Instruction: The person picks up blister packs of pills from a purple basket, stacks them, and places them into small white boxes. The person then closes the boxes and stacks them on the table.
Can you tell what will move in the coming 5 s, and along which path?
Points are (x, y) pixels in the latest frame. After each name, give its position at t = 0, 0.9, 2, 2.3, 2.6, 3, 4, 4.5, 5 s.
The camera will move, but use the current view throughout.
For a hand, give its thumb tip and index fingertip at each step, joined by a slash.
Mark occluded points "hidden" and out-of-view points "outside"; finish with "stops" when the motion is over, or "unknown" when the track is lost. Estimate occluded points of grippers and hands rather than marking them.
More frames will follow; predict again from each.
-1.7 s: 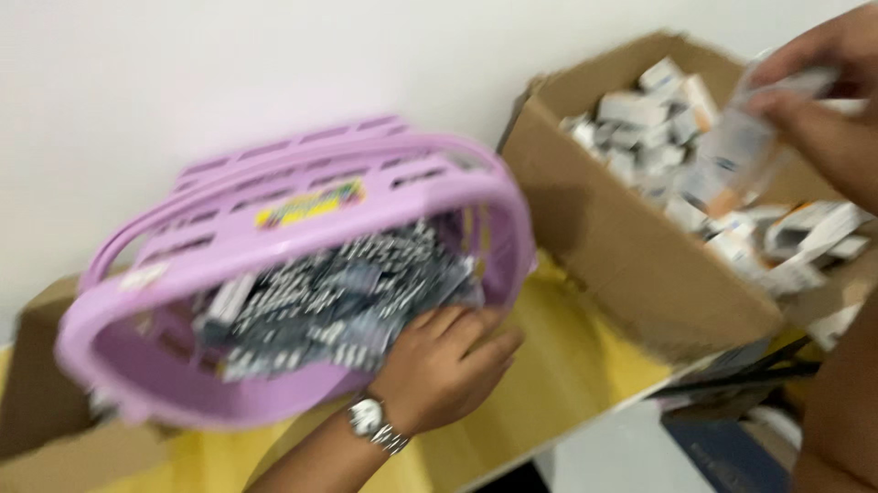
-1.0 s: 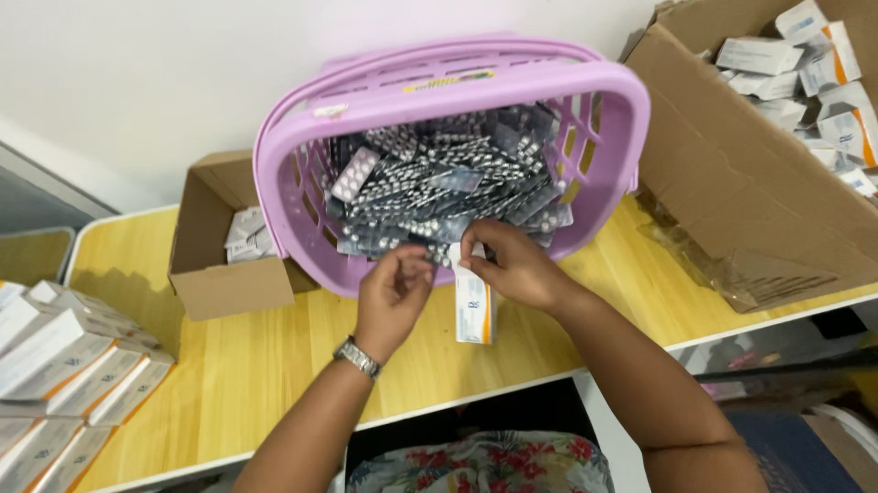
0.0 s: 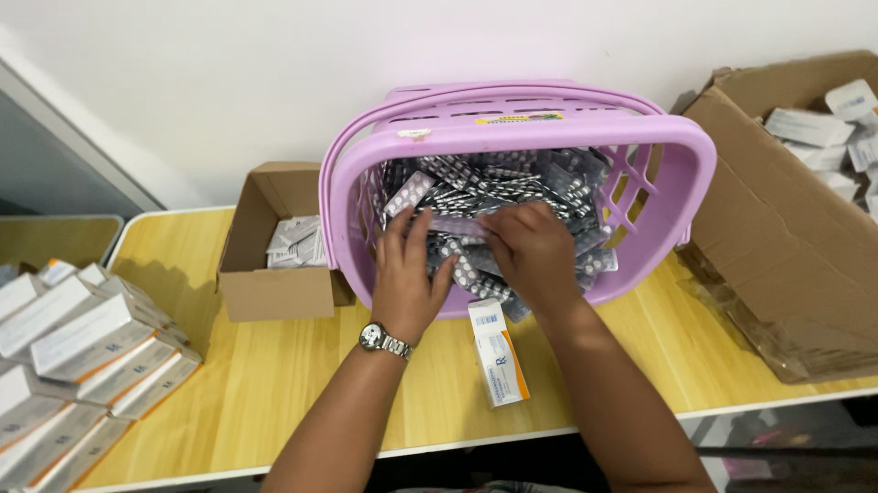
stack of blister packs: (456, 226) (443, 250) (443, 252) (428, 247) (423, 246) (430, 248) stops
silver blister pack: hidden hidden hidden (466, 249) (458, 253) (475, 233) (424, 249) stops
left hand: (452, 256)/(424, 210) (447, 262)/(451, 246) (442, 259)/(439, 228) (431, 252)/(424, 223) (425, 251)/(416, 219) (431, 256)/(421, 223) (415, 252)/(398, 213) (418, 253)/(404, 213) (421, 253)/(410, 218)
right hand: (488, 235)/(485, 222) (467, 266)/(465, 246) (469, 261)/(464, 249) (474, 254)/(478, 234) (466, 268)/(459, 235) (472, 262)/(488, 223) (477, 292)/(464, 281) (470, 297)/(460, 282) (506, 236)/(507, 221)

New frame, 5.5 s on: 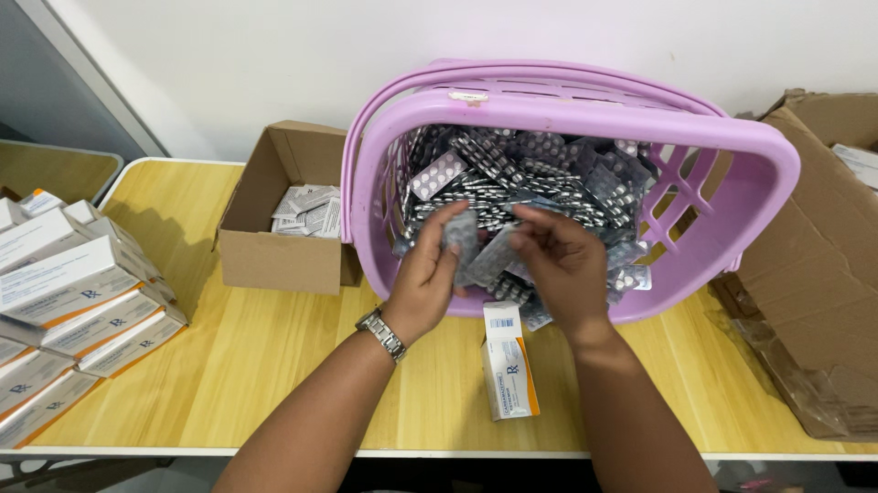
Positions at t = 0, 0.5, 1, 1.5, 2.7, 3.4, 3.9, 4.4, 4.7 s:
stack of blister packs: (458, 241) (451, 234) (450, 240) (440, 236) (473, 243) (433, 227) (440, 231) (437, 231) (437, 238)
silver blister pack: (492, 257) (451, 234) (450, 240) (437, 236) hidden hidden hidden hidden hidden
silver blister pack: (535, 207) (535, 213) (489, 228) (469, 230) (476, 241) hidden hidden hidden hidden
silver blister pack: hidden hidden hidden hidden hidden hidden (565, 222) (461, 250) (491, 237)
left hand: (456, 248)/(463, 204) (453, 235)/(446, 193) (449, 237)/(441, 193) (441, 233)/(432, 186) (472, 263)/(469, 222) (423, 220)/(434, 198) (421, 219)/(435, 195) stops
right hand: (513, 242)/(516, 215) (532, 246)/(541, 224) (517, 253)/(519, 254) (499, 268)/(495, 260) (486, 254)/(489, 217) (527, 232)/(524, 203) (553, 223)/(563, 219) (481, 276)/(490, 275) (511, 259)/(520, 255)

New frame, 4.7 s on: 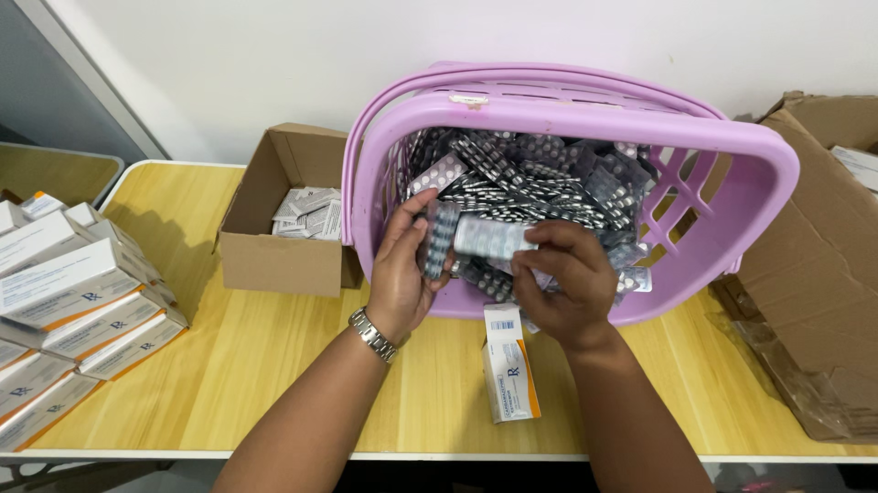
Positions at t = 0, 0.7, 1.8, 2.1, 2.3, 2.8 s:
silver blister pack: (494, 238) (454, 242) hidden hidden hidden hidden
silver blister pack: hidden hidden hidden hidden (511, 209) (472, 219)
right hand: (513, 261)/(523, 256) (453, 292)/(454, 285) (531, 226)/(538, 214) (516, 227)/(527, 201) (530, 219)/(536, 216) (487, 261)/(491, 257)

